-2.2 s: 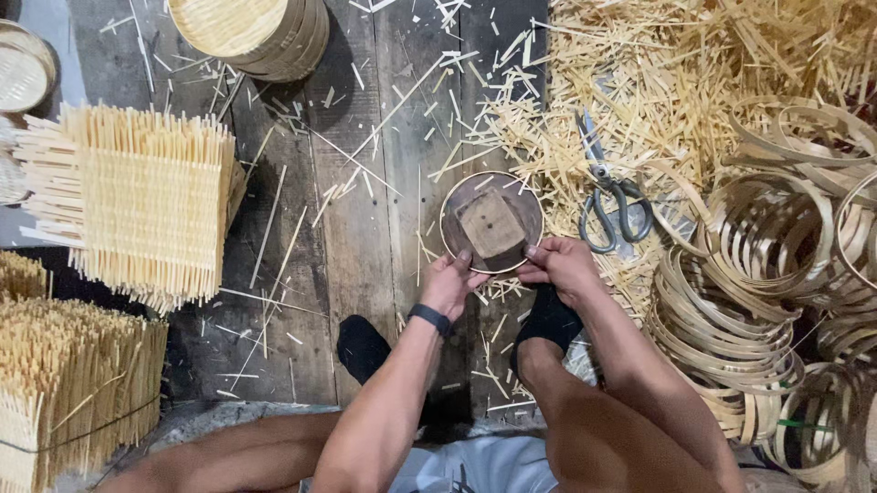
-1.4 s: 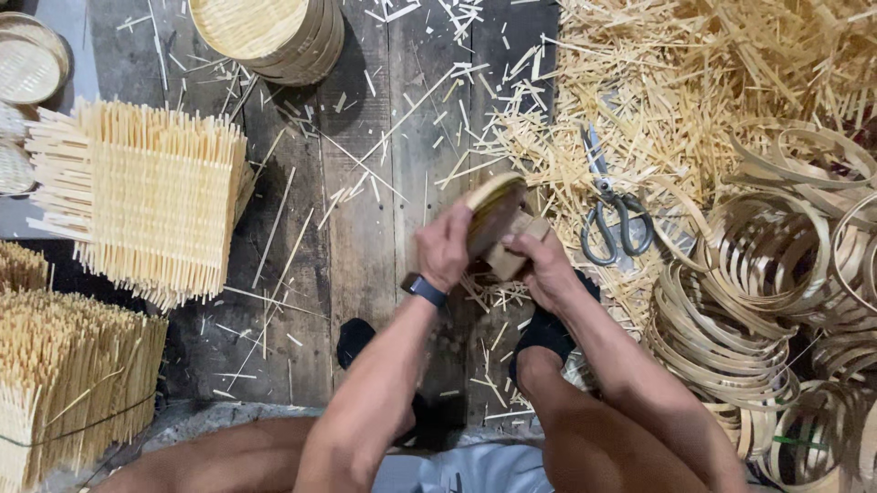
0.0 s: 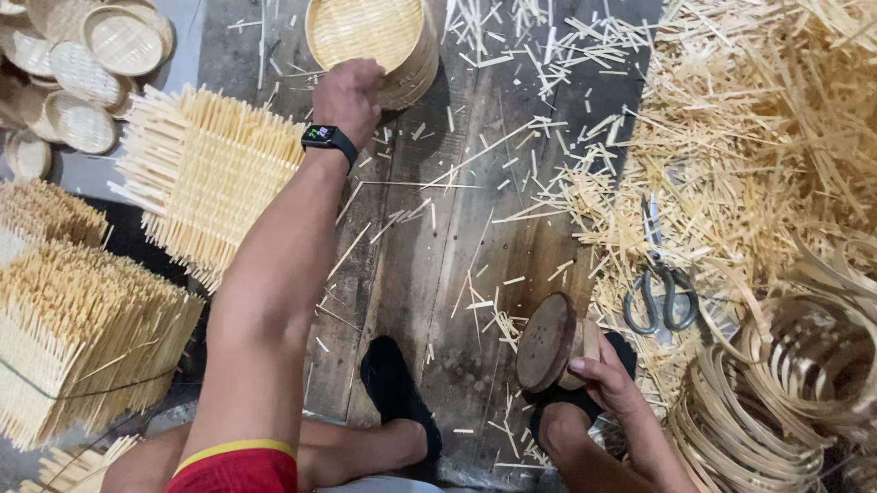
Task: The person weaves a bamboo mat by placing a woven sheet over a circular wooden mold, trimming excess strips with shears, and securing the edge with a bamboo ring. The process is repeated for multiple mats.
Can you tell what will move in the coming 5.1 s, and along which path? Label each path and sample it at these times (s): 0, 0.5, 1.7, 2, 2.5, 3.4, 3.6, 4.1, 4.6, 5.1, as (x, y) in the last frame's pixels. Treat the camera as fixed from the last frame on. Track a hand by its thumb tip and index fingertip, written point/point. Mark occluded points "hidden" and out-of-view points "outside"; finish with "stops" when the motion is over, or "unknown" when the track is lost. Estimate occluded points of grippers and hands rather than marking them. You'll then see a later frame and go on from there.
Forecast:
round wooden mold with block handle: (554, 344) (562, 326) (529, 262) hidden hidden hidden hidden hidden hidden hidden
woven bamboo sheet: (219, 185) (219, 185) (175, 131) (541, 272) (541, 265) stops
thin bamboo ring: hidden hidden hidden hidden hidden (597, 322) (591, 341) (546, 294) (537, 253) (537, 253)
left hand: (369, 91)/(380, 76) (392, 103)/(381, 71) (271, 229)/(247, 204) (518, 342)/(545, 318) (484, 261)/(475, 247) (528, 242)/(532, 269) (526, 261)/(523, 289) (485, 232)/(491, 238) (487, 238)/(482, 225) (487, 237)/(481, 226)
right hand: (580, 363)/(565, 322) (601, 328)/(571, 315) (614, 287)/(591, 284) (583, 288)/(581, 281) (589, 291)/(606, 278) (763, 320)/(704, 310) (712, 297)/(681, 339) (627, 284)/(631, 276) (592, 259)/(600, 248) (592, 257)/(600, 247)

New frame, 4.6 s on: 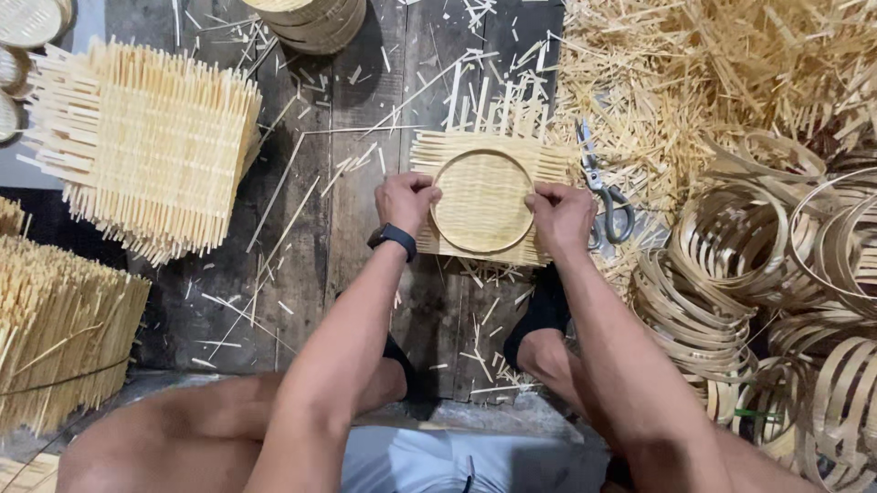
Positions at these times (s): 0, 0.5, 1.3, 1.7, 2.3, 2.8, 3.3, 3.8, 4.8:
round wooden mold with block handle: hidden hidden hidden hidden hidden hidden (481, 193) (465, 207) (478, 202)
woven bamboo sheet: (486, 194) (486, 194) (486, 194) (505, 187) (484, 197) (482, 199) (491, 195) (475, 202) (484, 198)
large metal shears: (595, 182) (595, 182) (595, 182) (595, 182) (595, 182) (595, 182) (586, 193) (638, 217) (601, 192)
left hand: (435, 193)/(429, 182) (435, 194)/(428, 185) (437, 204)/(430, 195) (489, 156)/(490, 146) (482, 153)/(480, 156) (477, 158)/(464, 167) (469, 232)/(487, 213) (479, 229)/(454, 176) (488, 230)/(483, 167)
right hand: (531, 198)/(537, 188) (531, 198)/(537, 189) (529, 202)/(535, 193) (456, 250)/(466, 204) (499, 152)/(498, 151) (552, 127)/(556, 143) (587, 236)/(609, 226) (647, 239)/(647, 242) (580, 225)/(581, 242)

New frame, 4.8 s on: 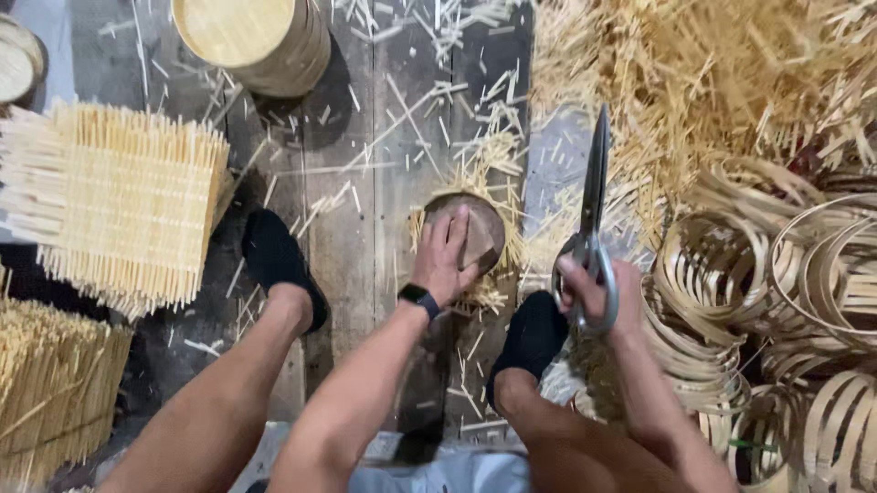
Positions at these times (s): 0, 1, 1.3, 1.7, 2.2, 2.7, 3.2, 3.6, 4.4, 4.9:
round wooden mold with block handle: (465, 233) (478, 238) (479, 243) (482, 239) (480, 242) (476, 242) (474, 242) (474, 238) (472, 238) (478, 244)
large metal shears: (591, 230) (563, 248) (541, 231) (543, 225) (551, 231) (553, 234) (542, 234) stops
left hand: (474, 265)/(463, 204) (493, 275)/(488, 221) (477, 278)/(495, 226) (480, 271)/(495, 226) (478, 281)/(494, 233) (476, 272)/(472, 216) (499, 271)/(493, 224) (490, 281)/(504, 239) (494, 277)/(491, 214) (485, 286)/(511, 231)
right hand: (567, 268)/(570, 282) (569, 264)/(590, 256) (562, 257)/(582, 240) (566, 250)/(587, 239) (572, 249)/(592, 242) (573, 247)/(587, 238) (570, 247)/(585, 238) (562, 261)/(587, 242) stops

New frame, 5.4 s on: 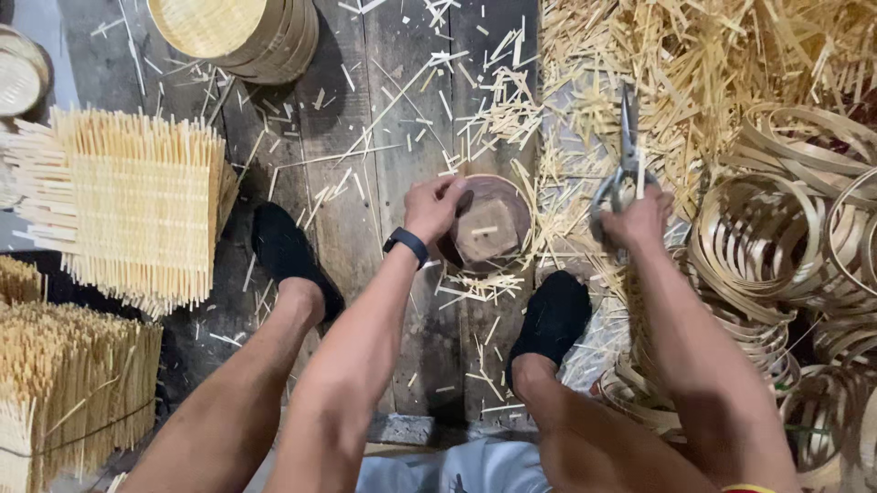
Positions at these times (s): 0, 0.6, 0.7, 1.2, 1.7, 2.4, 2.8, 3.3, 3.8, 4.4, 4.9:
round wooden mold with block handle: (485, 223) (496, 232) (496, 235) (495, 237) (485, 224) (510, 230) (569, 229) (535, 259) (532, 264) (473, 237) (444, 231)
woven bamboo sheet: hidden hidden hidden hidden hidden (500, 212) (440, 209) (427, 190) outside (190, 2) (190, 2)
thin bamboo ring: (485, 223) (496, 229) (496, 233) (495, 236) (485, 223) (500, 212) (440, 209) (427, 190) outside (190, 2) (190, 2)
left hand: (465, 185)/(458, 183) (481, 185)/(477, 181) (460, 184)/(457, 183) (453, 233)/(448, 228) (460, 253)/(466, 252) (481, 205)/(483, 187) (397, 168)/(402, 195) (436, 247)/(448, 224) (207, 52)/(218, 37) (440, 204)/(448, 212) (233, 209)/(155, 186)
right hand: (594, 218)/(643, 193) (534, 213)/(539, 215) (536, 222)/(544, 221) (537, 233)/(538, 238) (522, 250)/(523, 256) (494, 241)/(522, 215) (589, 244)/(566, 215) (564, 270)/(541, 255) (562, 277)/(541, 268) (523, 235)/(494, 227) (521, 245)/(513, 253)

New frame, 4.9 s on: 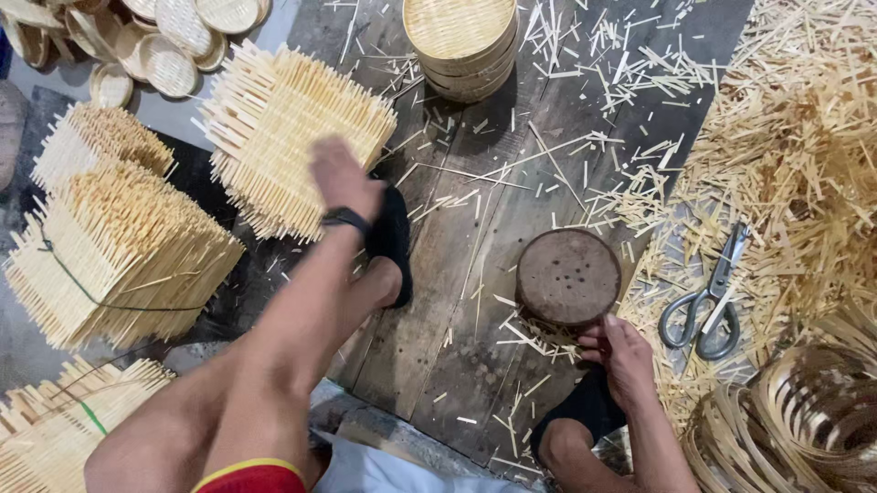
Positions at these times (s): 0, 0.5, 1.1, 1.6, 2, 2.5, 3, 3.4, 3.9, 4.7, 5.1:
woven bamboo sheet: (302, 141) (357, 96) (561, 275) (551, 270) (583, 284) stops
thin bamboo ring: hidden hidden hidden outside outside (739, 379) (634, 318) (578, 286) (578, 278) (578, 286) (580, 292)
left hand: (381, 180)/(339, 136) (379, 188)/(360, 148) (522, 265)/(503, 237) (508, 251)/(478, 213) (542, 217)/(524, 185) (662, 257)/(677, 293) (588, 219)/(582, 249) (534, 250)/(534, 240) (533, 250)/(528, 242) (528, 261)/(523, 251) (550, 241)/(550, 231)
right hand: (610, 318)/(596, 323) (641, 315)/(615, 308) (611, 302)/(619, 291) outside outside outside/(840, 389) (753, 303)/(708, 321) (628, 297)/(639, 290) (627, 291)/(631, 284) (630, 295)/(636, 294) (552, 309)/(585, 264)

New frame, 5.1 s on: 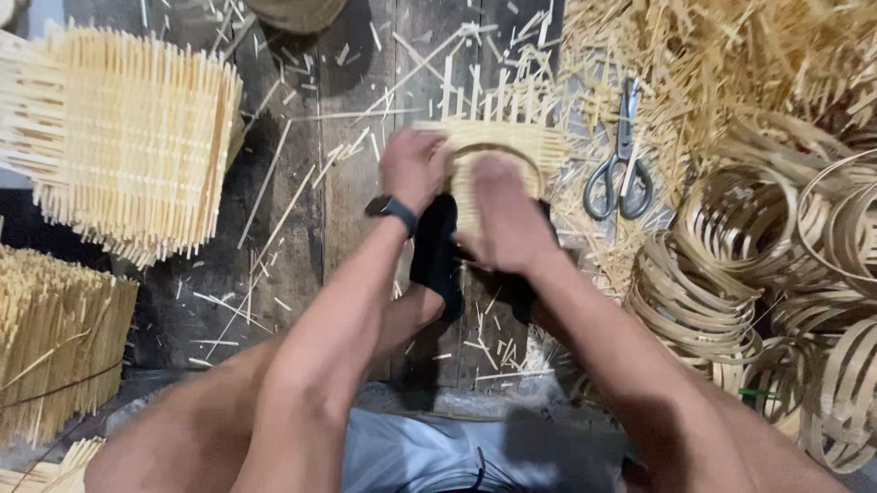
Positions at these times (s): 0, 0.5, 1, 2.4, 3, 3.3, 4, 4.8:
round wooden mold with block handle: hidden hidden hidden (481, 184) (467, 190) (477, 208) (471, 184) (489, 195)
woven bamboo sheet: (491, 185) (501, 164) (486, 181) (493, 183) (474, 190) (484, 208) (476, 184) (496, 192)
thin bamboo ring: (491, 196) (491, 178) (483, 188) (485, 182) (469, 188) (479, 206) (473, 182) (492, 193)
large metal shears: (622, 155) (622, 155) (622, 155) (613, 201) (552, 204) (627, 198) (561, 223) (566, 195)
left hand: (448, 153)/(445, 143) (485, 124)/(486, 126) (482, 129)/(471, 146) (493, 226)/(491, 143) (475, 229)/(482, 179) (460, 233)/(500, 218) (505, 214)/(474, 166) (486, 228)/(506, 179)
right hand: (469, 223)/(488, 166) (456, 233)/(462, 189) (502, 142)/(495, 143) (581, 230)/(582, 232) (535, 226)/(548, 244) (583, 226)/(583, 238) (553, 239)/(577, 226) (571, 216)/(597, 197)

